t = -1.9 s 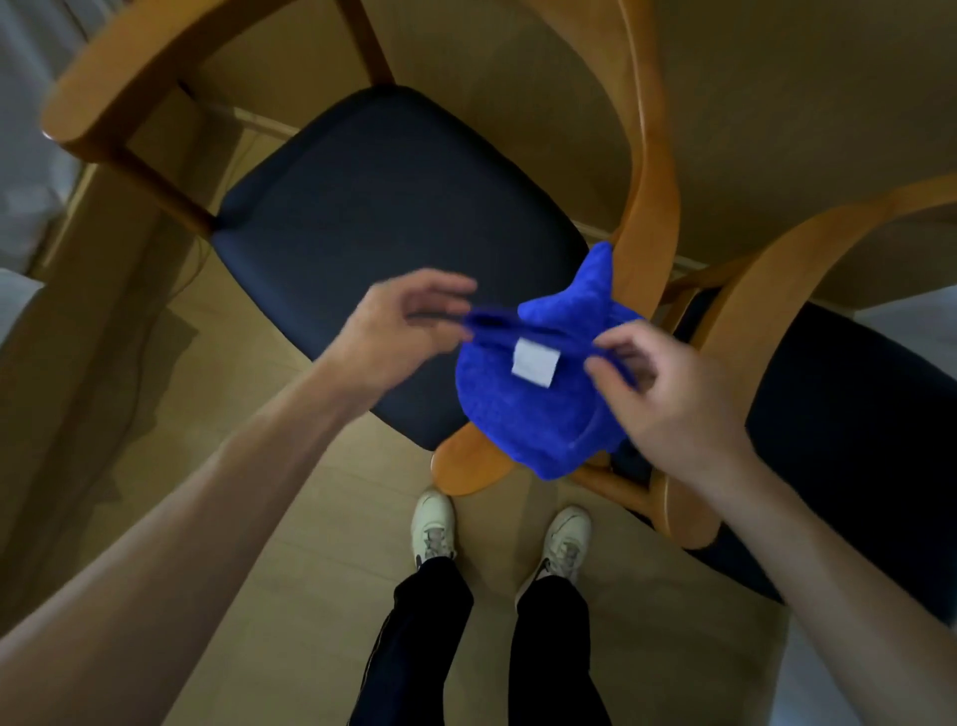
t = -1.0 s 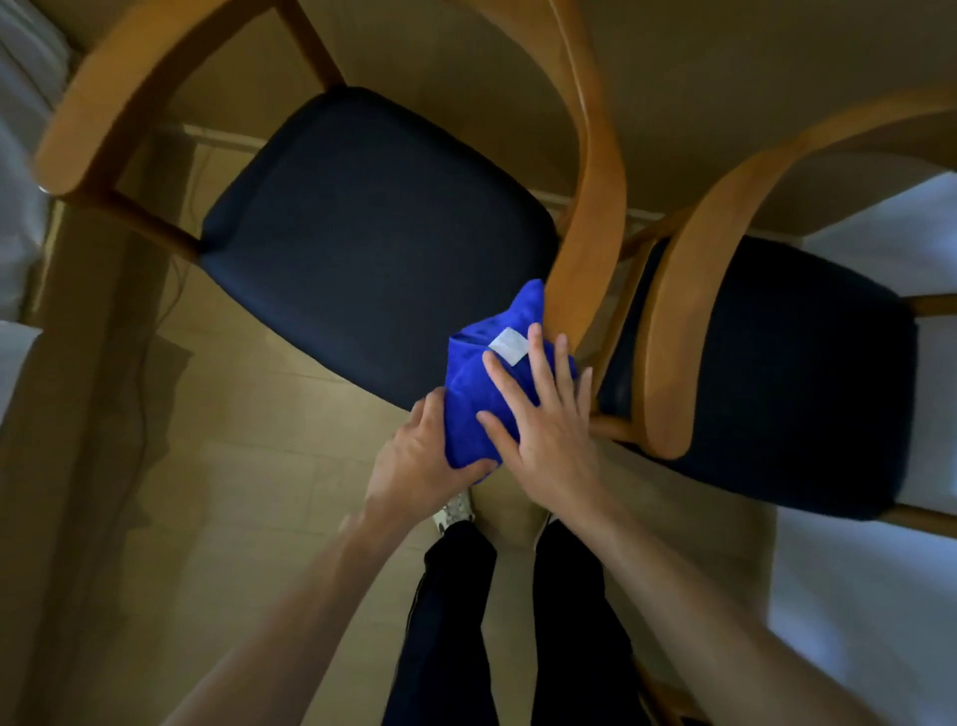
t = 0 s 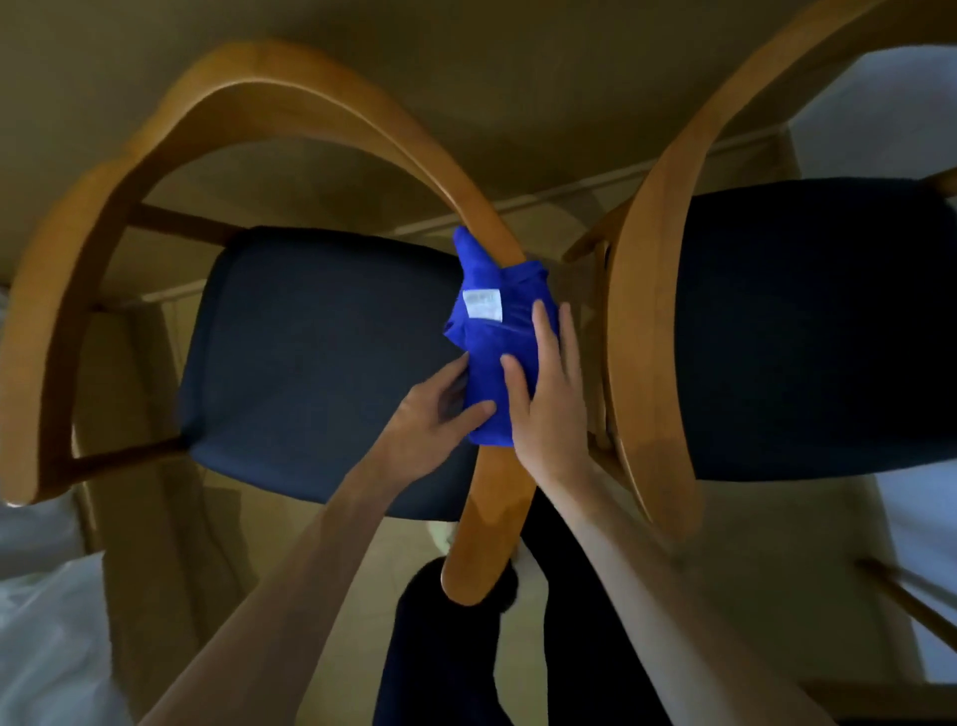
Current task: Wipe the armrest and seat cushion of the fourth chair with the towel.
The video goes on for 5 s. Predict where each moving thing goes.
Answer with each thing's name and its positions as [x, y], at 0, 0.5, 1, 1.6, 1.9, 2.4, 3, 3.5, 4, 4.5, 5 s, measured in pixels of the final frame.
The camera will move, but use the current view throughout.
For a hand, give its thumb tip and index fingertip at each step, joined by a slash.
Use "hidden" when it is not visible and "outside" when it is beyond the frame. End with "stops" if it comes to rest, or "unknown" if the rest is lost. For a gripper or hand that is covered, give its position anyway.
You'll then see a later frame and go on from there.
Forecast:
blue towel with white tag: [501, 347] [491, 441] [468, 522] [486, 448] [463, 534] [503, 435] [442, 671] [488, 543] [497, 554] [495, 524] [408, 326]
left hand: [487, 410]/[477, 361] [485, 499]/[471, 417] [446, 584]/[454, 496] [469, 503]/[466, 435] [437, 578]/[440, 515] [488, 480]/[486, 426] [412, 698]/[424, 619] [470, 590]/[478, 550] [474, 589]/[480, 532] [480, 578]/[476, 519] [423, 360]/[411, 343]
right hand: [510, 353]/[540, 304] [476, 427]/[563, 384] [453, 511]/[544, 481] [482, 431]/[559, 398] [457, 513]/[544, 488] [481, 409]/[556, 371] [424, 654]/[502, 617] [478, 524]/[541, 502] [485, 526]/[537, 500] [505, 508]/[539, 471] [369, 298]/[400, 247]

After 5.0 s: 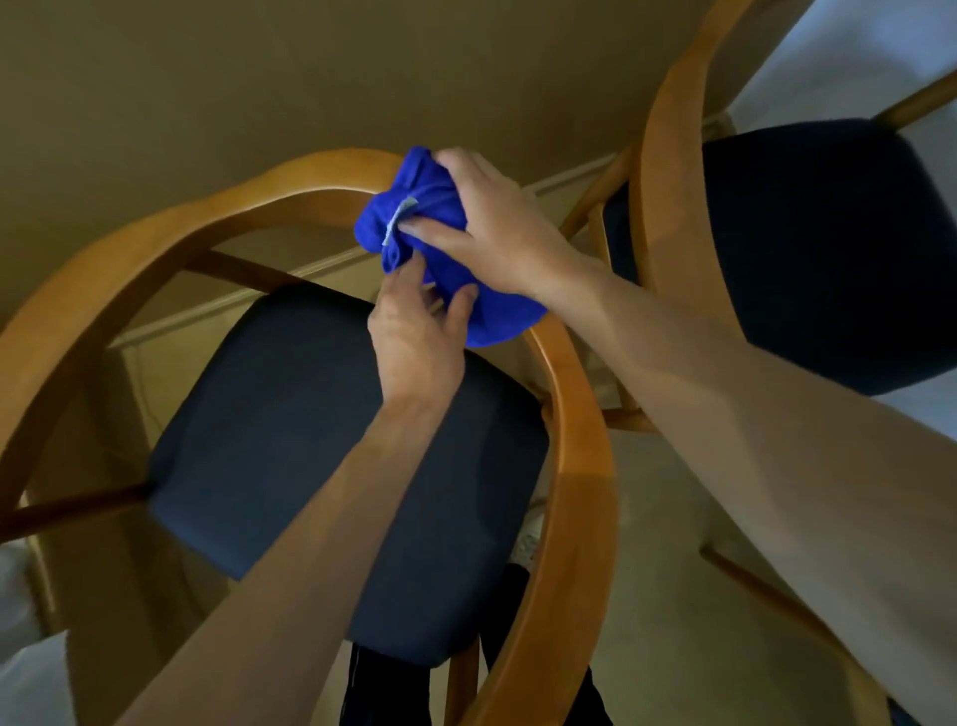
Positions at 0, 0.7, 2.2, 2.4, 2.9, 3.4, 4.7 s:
blue towel with white tag: [446, 251] [393, 218] [475, 271] [535, 350] [542, 379] [544, 417] outside
left hand: [467, 284]/[450, 270] [419, 236]/[414, 259] [509, 323]/[489, 269] [548, 383]/[529, 335] [547, 428]/[536, 372] [545, 478]/[551, 424] [511, 724]/[526, 666]
right hand: [403, 218]/[426, 171] [343, 190]/[374, 157] [459, 262]/[482, 216] [519, 328]/[532, 294] [526, 358]/[553, 333] [537, 398]/[581, 371] [550, 725]/[592, 672]

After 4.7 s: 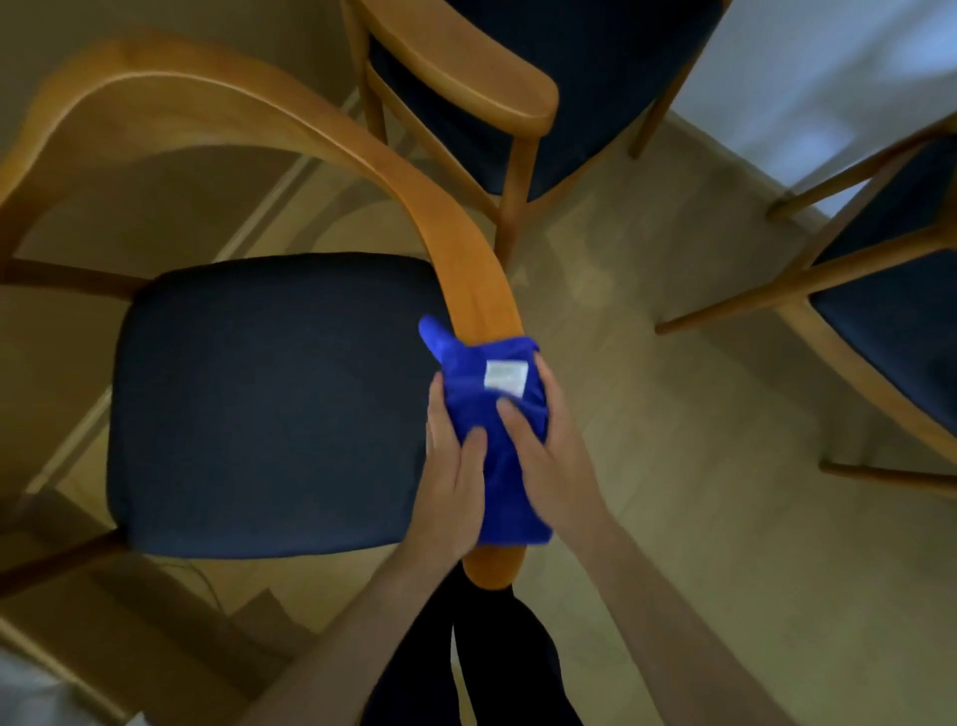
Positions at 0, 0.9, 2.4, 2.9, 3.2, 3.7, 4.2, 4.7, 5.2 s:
blue towel with white tag: [496, 434] [493, 532] [9, 170] [75, 142] [193, 94] [74, 150] [56, 148] outside outside
left hand: [475, 420]/[452, 362] [477, 520]/[441, 458] outside [86, 170]/[46, 118] [212, 120]/[187, 40] [97, 179]/[41, 132] [123, 153]/[67, 103] [61, 219]/outside [24, 278]/outside
right hand: [502, 399]/[523, 354] [495, 497]/[529, 451] [23, 186]/outside [109, 154]/[63, 89] [216, 140]/[238, 68] [105, 132]/[62, 84] [122, 134]/[120, 71] [76, 193]/[34, 143] [31, 226]/outside

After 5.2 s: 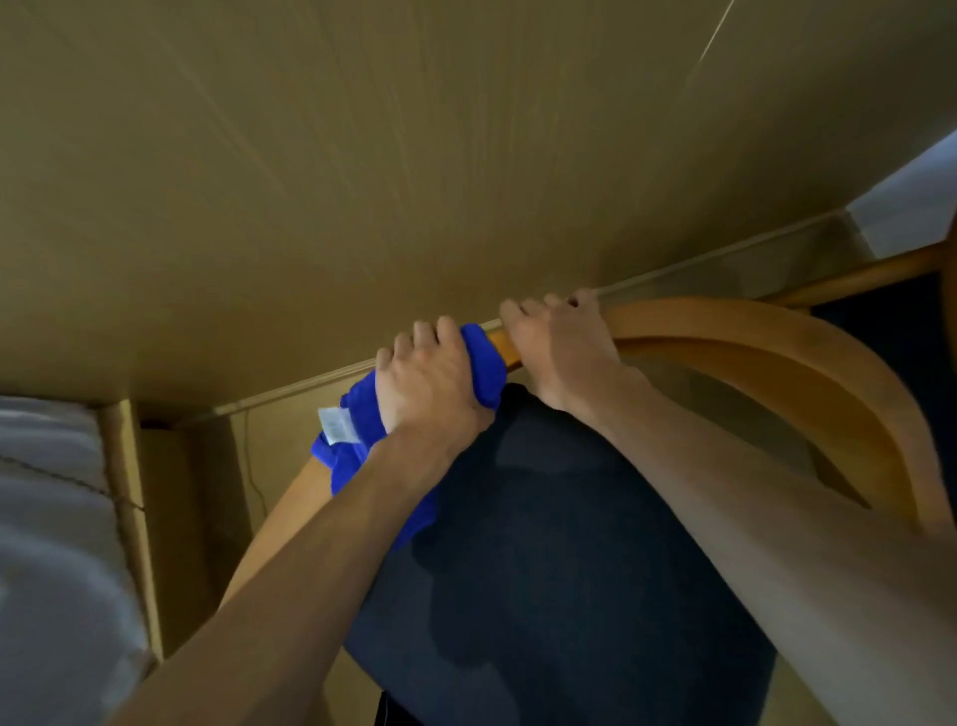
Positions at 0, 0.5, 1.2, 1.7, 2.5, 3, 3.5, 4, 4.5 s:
blue towel with white tag: [407, 419] [273, 601] outside [266, 606] [211, 697] [296, 535] [371, 450] [569, 343] [752, 346]
left hand: [493, 402]/[446, 340] [349, 573]/[266, 522] [288, 703]/[189, 674] [356, 556]/[265, 516] [308, 632]/[215, 619] [398, 492]/[326, 438] [420, 481]/[340, 419] [593, 372]/[567, 307] [736, 389]/[763, 311]
right hand: [532, 364]/[514, 337] [529, 374]/[516, 338] [386, 504]/[309, 469] [371, 490]/[321, 458] [384, 506]/[318, 460] [471, 409]/[421, 361] [579, 368]/[550, 324] [745, 388]/[791, 312] [825, 432]/[909, 303]

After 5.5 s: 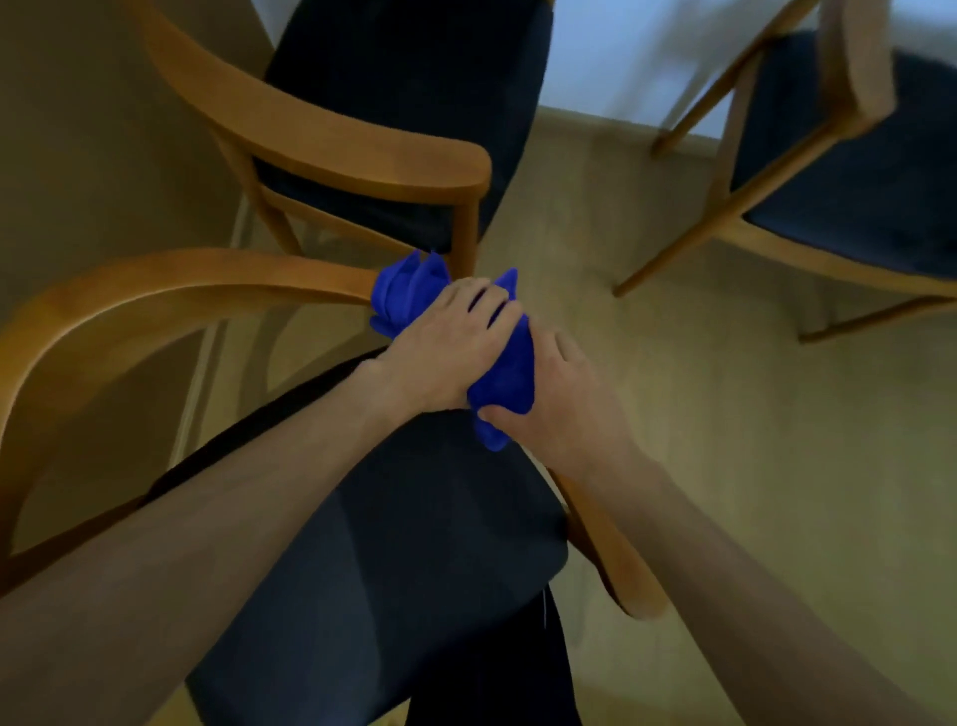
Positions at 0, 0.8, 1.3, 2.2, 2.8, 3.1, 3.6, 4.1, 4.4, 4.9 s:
blue towel with white tag: [467, 341] [623, 699] hidden hidden hidden hidden hidden hidden hidden hidden
left hand: [485, 406]/[506, 310] [591, 720]/[563, 591] unknown
right hand: [480, 405]/[523, 319] outside/[643, 641] unknown

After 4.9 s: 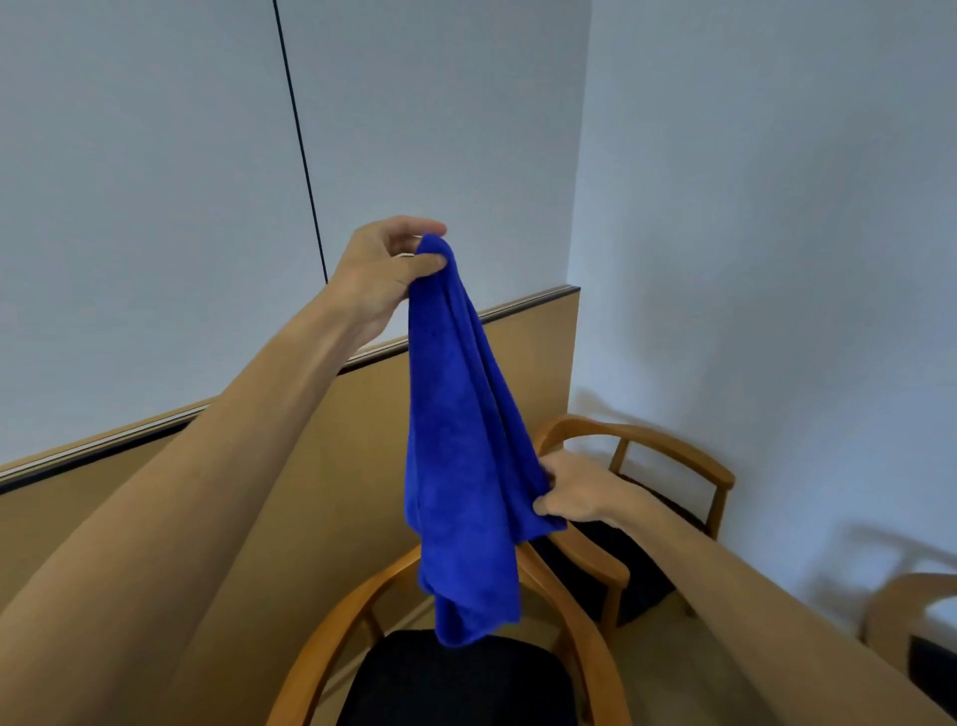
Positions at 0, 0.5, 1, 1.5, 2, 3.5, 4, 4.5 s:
blue towel with white tag: [467, 457] [468, 474] [466, 503] [463, 557] [452, 589] outside [483, 618] outside
left hand: [439, 262]/[446, 235] [337, 394]/[348, 391] [345, 416]/[361, 408] [358, 486]/[367, 470] [372, 571]/[380, 569] [469, 705]/[472, 677] [474, 612]/[475, 586] outside/[459, 725]
right hand: [535, 509]/[528, 498] [592, 425]/[590, 410] [606, 417]/[595, 417] [593, 494]/[581, 487] [561, 593]/[551, 582] outside [503, 666]/[504, 663] outside

